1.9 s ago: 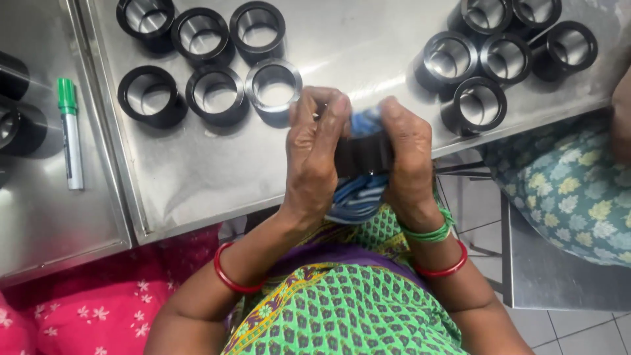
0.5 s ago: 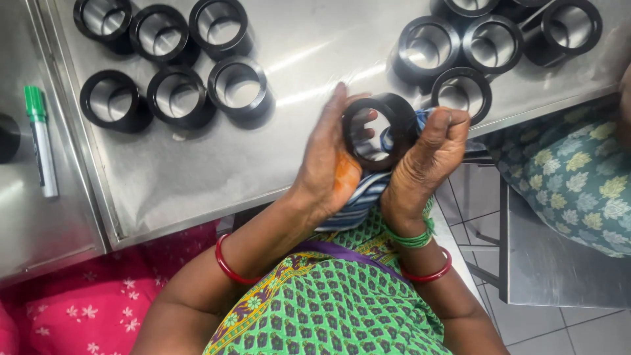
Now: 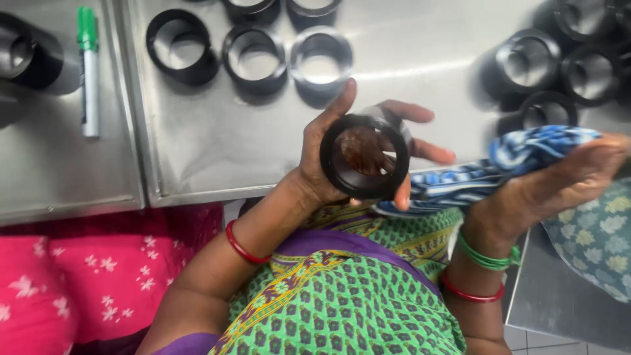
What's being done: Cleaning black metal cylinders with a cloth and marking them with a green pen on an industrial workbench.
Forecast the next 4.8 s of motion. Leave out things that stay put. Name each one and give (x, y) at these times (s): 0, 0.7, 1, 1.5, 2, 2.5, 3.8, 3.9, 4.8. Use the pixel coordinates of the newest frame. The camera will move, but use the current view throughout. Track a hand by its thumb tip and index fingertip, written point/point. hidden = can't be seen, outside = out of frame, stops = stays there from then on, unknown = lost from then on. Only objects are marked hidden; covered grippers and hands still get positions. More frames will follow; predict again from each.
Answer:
blue striped cloth: (503, 166) (515, 174) (484, 179) (477, 225) (573, 243) (526, 178) (472, 122) (460, 124) (419, 217)
black metal cylinder: (365, 156) (302, 139) (303, 112) stops
black metal cylinder: (521, 65) (521, 65) (521, 65) (521, 65) (522, 55) (443, 127) (441, 158) (456, 171) (461, 163)
left hand: (347, 76)/(433, 117) (327, 155)/(321, 119) (412, 179)/(419, 105) (544, 188)/(491, 166) (507, 110)/(489, 84) (451, 106)/(445, 129) (410, 105)/(428, 127) (427, 122)/(446, 143) (404, 96)/(437, 109)
right hand: (580, 153)/(562, 158) (583, 165)/(541, 165) (493, 179)/(501, 170) (485, 284)/(499, 254) (564, 271)/(586, 237) (499, 195)/(514, 182) (458, 142)/(456, 143) (470, 128)/(459, 121) (481, 143)/(460, 113)

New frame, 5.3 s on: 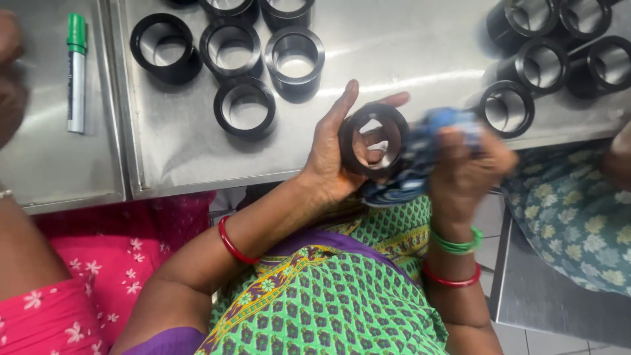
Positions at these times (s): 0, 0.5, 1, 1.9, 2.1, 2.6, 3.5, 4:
blue striped cloth: (426, 153) (415, 158) (449, 158) (466, 103) (482, 126) (462, 143) (427, 181) (464, 147)
black metal cylinder: (375, 139) (375, 91) (334, 33) stops
black metal cylinder: (504, 109) (504, 109) (504, 109) (429, 144) (444, 147) (447, 153) (440, 125) (416, 132)
left hand: (350, 81)/(405, 99) (397, 122)/(396, 83) (416, 86)/(443, 61) (422, 96)/(438, 127) (446, 98)/(441, 124) (464, 90)/(458, 98) (411, 80)/(425, 97) (403, 80)/(439, 100)
right hand: (452, 133)/(439, 146) (416, 102)/(427, 116) (498, 155)/(477, 141) (455, 112)/(455, 100) (479, 119)/(457, 119) (523, 99)/(467, 127) (539, 112)/(485, 108) (449, 152)/(462, 141)

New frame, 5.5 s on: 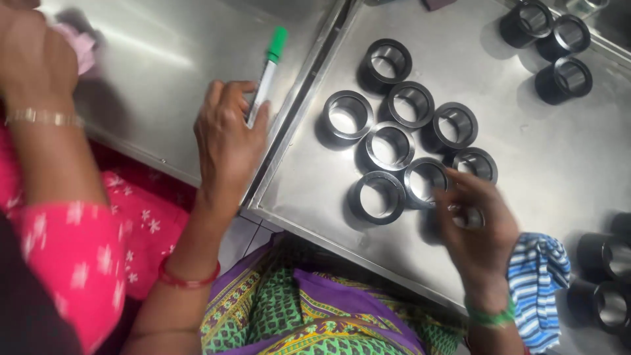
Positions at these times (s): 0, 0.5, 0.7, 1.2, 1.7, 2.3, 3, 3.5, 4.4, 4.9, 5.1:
green marker pen: (265, 79) (398, 136) (395, 138) (311, 28) (323, 33) (378, 83) (380, 140) (371, 147) (471, 129) (532, 51) (504, 32)
left hand: (264, 103)/(248, 85) (380, 200)/(353, 159) (383, 211)/(371, 207) (366, 277)/(334, 259) (311, 179)/(322, 168) (316, 160)/(318, 152) (316, 155)/(325, 152) (308, 154)/(320, 152) (384, 260)/(376, 261) (398, 268)/(385, 264) (396, 265)/(385, 262)
right hand: (433, 195)/(453, 172) (391, 153)/(382, 162) (387, 141)/(383, 164) (325, 54)/(336, 66) (337, 58)/(345, 70) (365, 98)/(376, 107) (354, 155)/(372, 158) (344, 160)/(367, 163) (425, 131)/(435, 141) (477, 66)/(481, 81) (458, 55)/(463, 68)

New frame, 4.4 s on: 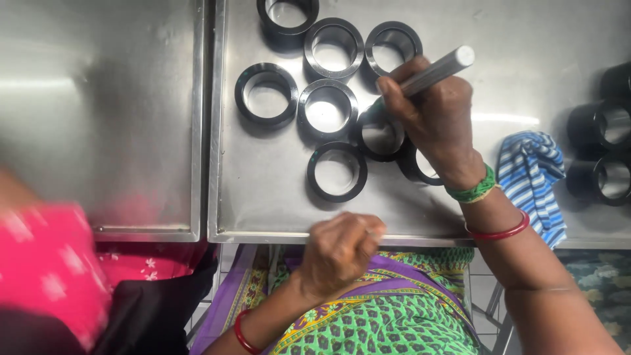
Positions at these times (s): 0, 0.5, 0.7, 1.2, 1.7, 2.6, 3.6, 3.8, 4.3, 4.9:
green marker pen: (424, 79) outside outside outside outside (437, 37) (471, 27) (519, 33) (487, 110) (510, 68)
left hand: (380, 229)/(374, 232) (397, 231)/(383, 232) (394, 229)/(383, 228) (396, 231)/(377, 233) (394, 233)/(383, 231) (385, 224)/(373, 226) (392, 227)/(376, 231) (390, 226)/(374, 230) (393, 213)/(378, 219) (413, 209)/(418, 201)
right hand: (376, 83)/(391, 89) outside/(417, 3) outside outside outside (392, 45)/(398, 58) (432, 28)/(437, 41) (466, 32)/(458, 49) (441, 100)/(456, 109) (503, 53)/(494, 33)

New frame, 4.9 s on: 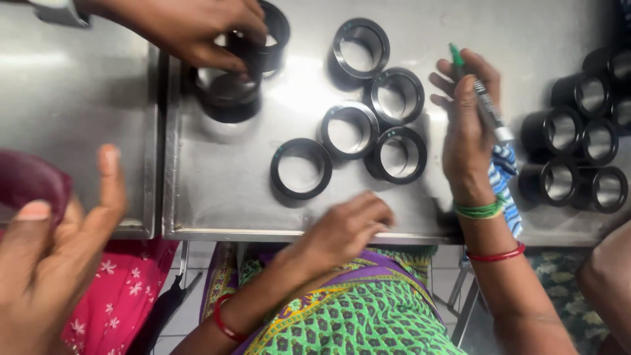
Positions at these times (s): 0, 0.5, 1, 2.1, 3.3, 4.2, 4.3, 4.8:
green marker pen: (480, 96) (407, 60) (335, 3) (417, 155) (477, 144) (484, 149) (488, 148) (484, 139)
black metal cylinder: (302, 168) (302, 168) (240, 161) (241, 168) (238, 233) outside stops
black metal cylinder: (396, 96) (369, 94) (276, 52) (276, 52) (276, 52) (277, 58) (275, 52) (252, 108)
black metal cylinder: (398, 155) (365, 154) (280, 115) (290, 126) (254, 144) outside outside hidden
black metal cylinder: (349, 130) (349, 130) (349, 130) (349, 130) (349, 130) (230, 98) (230, 89) (232, 211)
left hand: (381, 230)/(386, 222) (379, 211)/(406, 193) (320, 161)/(324, 133) (375, 183)/(347, 130) (218, 143)/(230, 144) (285, 98)/(260, 72) (281, 85)/(258, 66) (235, 89)/(240, 104)
right hand: (473, 81)/(466, 59) (395, 41)/(387, 16) outside (398, 136)/(385, 160) (471, 119)/(451, 138) (478, 125)/(459, 142) (483, 123)/(465, 141) (481, 110)/(462, 129)

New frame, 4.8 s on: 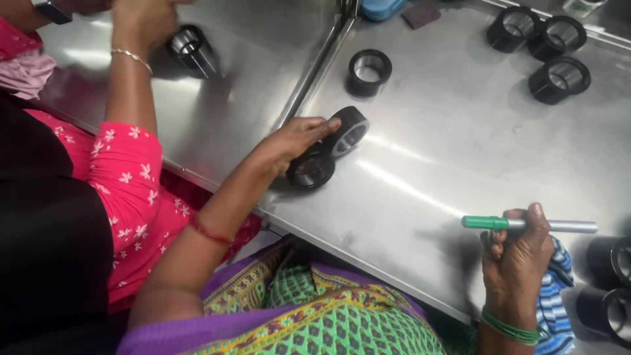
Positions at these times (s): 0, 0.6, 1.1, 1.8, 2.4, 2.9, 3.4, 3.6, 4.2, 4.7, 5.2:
blue striped cloth: (555, 291) (555, 291) (555, 291) (555, 291) (555, 291) (555, 291) (525, 301) outside outside outside outside
green marker pen: (529, 225) (529, 229) (524, 226) (469, 204) (356, 58) (381, 67) (381, 67) (381, 67) (381, 67) (381, 67) hidden
black metal cylinder: (345, 132) (239, 65) (255, 37) (255, 37) (255, 37) hidden hidden hidden hidden hidden hidden
black metal cylinder: (311, 170) (200, 73) (224, 52) (224, 52) (224, 52) hidden hidden hidden hidden hidden hidden
black metal cylinder: (369, 72) (369, 72) (372, 66) (258, 94) (221, 84) hidden hidden hidden hidden hidden hidden
left hand: (340, 122)/(337, 137) (227, 53)/(214, 62) (380, 94)/(373, 62) (269, 102)/(257, 101) (354, 120)/(350, 88) (369, 119)/(377, 94) (482, 277)/(502, 261) (566, 308)/(558, 291) outside outside outside
right hand: (536, 204)/(514, 217) (533, 210)/(513, 223) (531, 209)/(507, 218) (463, 198)/(440, 198) (386, 113)/(371, 79) (592, 272)/(598, 265) (518, 285)/(524, 270) outside/(609, 339) outside outside outside

